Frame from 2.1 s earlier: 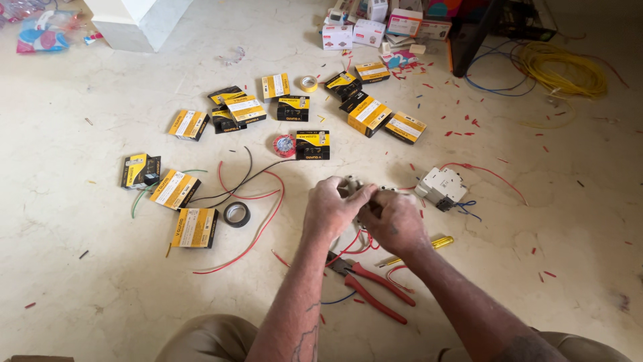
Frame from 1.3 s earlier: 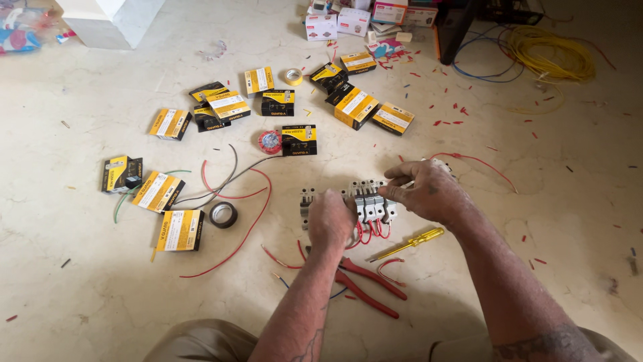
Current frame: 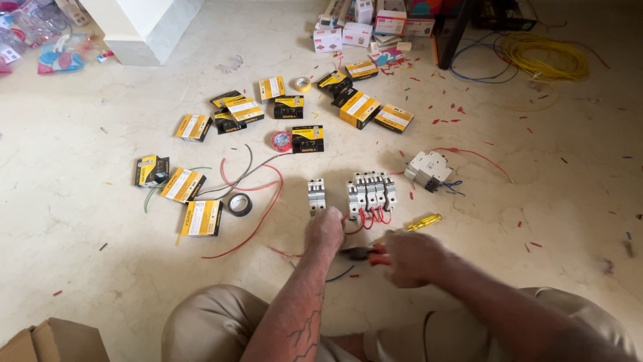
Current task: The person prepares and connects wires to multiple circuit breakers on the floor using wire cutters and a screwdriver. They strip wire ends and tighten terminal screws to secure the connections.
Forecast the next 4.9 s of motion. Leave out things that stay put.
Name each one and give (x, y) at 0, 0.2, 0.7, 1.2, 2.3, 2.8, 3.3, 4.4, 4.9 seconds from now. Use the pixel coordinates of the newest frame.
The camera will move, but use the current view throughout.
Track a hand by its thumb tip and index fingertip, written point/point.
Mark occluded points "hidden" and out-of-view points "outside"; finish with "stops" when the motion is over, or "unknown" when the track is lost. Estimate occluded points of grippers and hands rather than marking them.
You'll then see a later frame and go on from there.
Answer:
red-handled pliers: (374, 255) (394, 258) (378, 252) (370, 242) (383, 211) (371, 202) (367, 200) (380, 161) (377, 173)
short red wire: (291, 254) (293, 243) (287, 247) hidden (321, 221) (309, 222) (308, 220) (324, 242) (332, 230)
left hand: (335, 224)/(339, 225) (338, 229)/(344, 229) (336, 223)/(335, 228) (338, 237)/(341, 235) (357, 190)/(359, 192) (345, 192)/(347, 194) (342, 196)/(343, 195) (339, 183)/(348, 178) (346, 168)/(356, 170)
right hand: (381, 270)/(390, 258) (401, 271)/(417, 263) (380, 264)/(395, 257) (376, 263)/(390, 243) (392, 235)/(401, 219) (376, 227)/(386, 214) (375, 225)/(382, 217) (377, 188)/(371, 183) (375, 194)/(375, 202)

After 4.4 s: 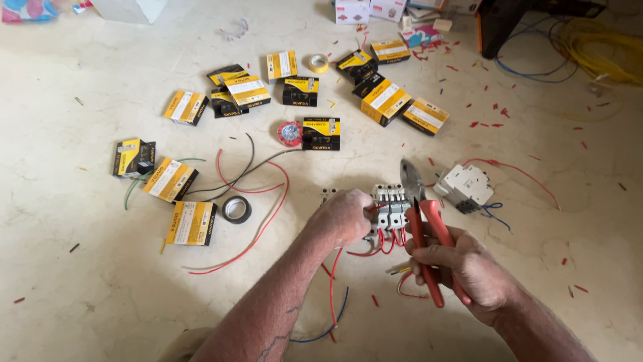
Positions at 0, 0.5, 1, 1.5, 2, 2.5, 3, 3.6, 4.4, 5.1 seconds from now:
red-handled pliers: (426, 221) (415, 226) (410, 221) (408, 219) (414, 219) (417, 212) (459, 211) (456, 210) (428, 223) (423, 221)
short red wire: (333, 274) (343, 260) (335, 269) (347, 264) (384, 200) (385, 192) (335, 331) (348, 299) (366, 255) (360, 247)
left hand: (360, 220)/(370, 212) (370, 205)/(382, 206) (382, 203)/(383, 210) (384, 202)/(384, 200) (413, 231)/(377, 216) (396, 201)/(384, 207) (374, 244)/(363, 247) (375, 258)/(367, 257) (388, 195)/(394, 203) (391, 204)/(386, 201)
right hand: (415, 248)/(403, 232) (407, 245)/(404, 250) (410, 244)/(415, 240) (408, 242)/(422, 254) (409, 240)/(423, 263) (411, 238)/(418, 253) (449, 213)/(432, 235) (444, 218)/(429, 232) (423, 243)/(429, 255) (422, 239)/(435, 254)

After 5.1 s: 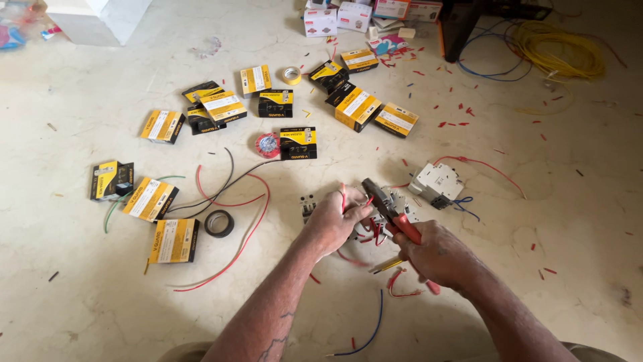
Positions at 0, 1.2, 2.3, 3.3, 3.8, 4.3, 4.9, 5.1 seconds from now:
red-handled pliers: (397, 221) (389, 220) (386, 228) (383, 241) (355, 277) (365, 294) stops
short red wire: (340, 251) (325, 267) (343, 271) (309, 271) (305, 272) (350, 204) (364, 217) (294, 242)
left hand: (366, 207)/(361, 205) (387, 226)/(365, 216) (362, 208)/(357, 209) (341, 203)/(330, 189) (333, 189)/(328, 191) (352, 205)/(354, 205) (358, 230)/(370, 216) (362, 230)/(371, 222)
right hand: (397, 239)/(410, 252) (386, 236)/(405, 256) (382, 246)/(387, 264) (401, 260)/(409, 263) (370, 296)/(378, 289) (356, 249)/(363, 231) (369, 229)/(369, 222) (375, 233)/(370, 228)

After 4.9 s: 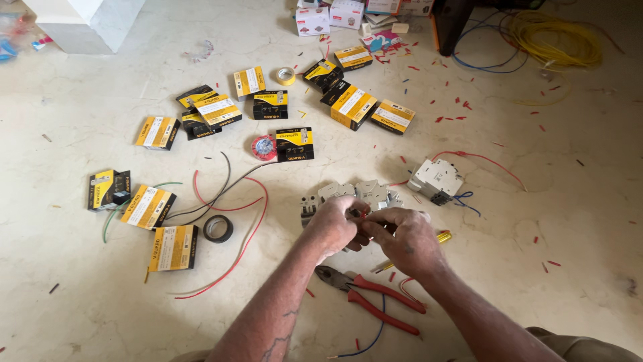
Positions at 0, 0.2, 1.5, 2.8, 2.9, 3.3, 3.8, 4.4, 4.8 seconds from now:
short red wire: (362, 215) (293, 243) (293, 229) (292, 212) (294, 212) stops
left hand: (356, 229)/(368, 214) (360, 229)/(369, 221) (361, 227)/(367, 220) (360, 212)/(361, 205) (360, 212)/(359, 205) (359, 218)/(365, 212) (354, 218)/(359, 209) (360, 212)/(363, 207) (355, 217)/(362, 210)
right hand: (366, 228)/(366, 221) (373, 231)/(367, 227) (383, 220)/(387, 236) (391, 211)/(385, 194) (378, 216)/(374, 200) (372, 215)/(367, 226) (373, 220)/(373, 209) (374, 223)/(375, 213) (379, 220)/(378, 217)

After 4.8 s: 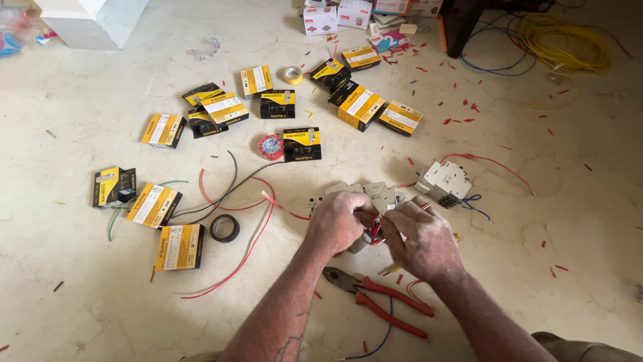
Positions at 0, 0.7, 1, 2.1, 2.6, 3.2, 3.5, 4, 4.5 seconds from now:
short red wire: (303, 218) (305, 227) (304, 231) (309, 240) (315, 245) (313, 247) (379, 228) (374, 246) (383, 255)
group of circuit breakers linked by red wires: (378, 199) (378, 199) (378, 199) (378, 199) (378, 199) (378, 199) (378, 199) (384, 205) (396, 202)
left hand: (363, 220)/(371, 212) (367, 218)/(374, 210) (366, 220)/(371, 215) (376, 220)/(376, 219) (380, 229)/(378, 225) (378, 223)/(379, 219) (365, 220)/(362, 215) (342, 247)/(334, 239) (352, 252)/(342, 235)
right hand: (388, 223)/(388, 220) (387, 219)/(387, 214) (389, 222)/(390, 216) (395, 211)/(386, 217) (392, 215)/(388, 218) (384, 215)/(378, 218) (393, 227)/(392, 220) (402, 227)/(400, 221) (426, 227)/(426, 222)

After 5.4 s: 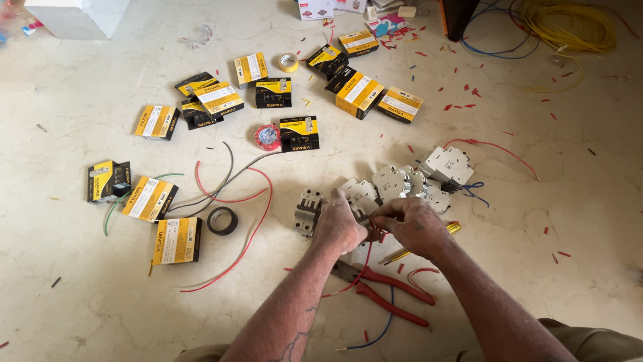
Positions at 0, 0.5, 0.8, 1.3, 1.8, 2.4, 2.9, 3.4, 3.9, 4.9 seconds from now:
yellow screwdriver: (414, 248) (414, 248) (419, 253) (416, 211) (421, 201) (408, 202) (410, 199) (415, 205) (411, 205) (409, 206)
single white circuit breaker: (354, 209) (360, 191) (357, 187) (353, 189) (359, 192) (354, 187) (354, 188) (360, 192) stops
left hand: (365, 233)/(343, 198) (384, 187)/(354, 173) (377, 184)/(361, 174) (370, 188)/(347, 170) (377, 190)/(356, 169) (380, 192)/(339, 168) (375, 187)/(340, 170) (382, 200)/(351, 173) (358, 160)/(348, 172) (344, 153)/(352, 172)
right hand: (379, 223)/(378, 219) (378, 227)/(385, 223) (428, 250)/(420, 234) (421, 223)/(418, 212) (413, 211)/(420, 193) (407, 203)/(416, 201) (409, 205)/(415, 196) (407, 214)/(405, 206) (417, 199)/(417, 203) (420, 200)/(419, 205)

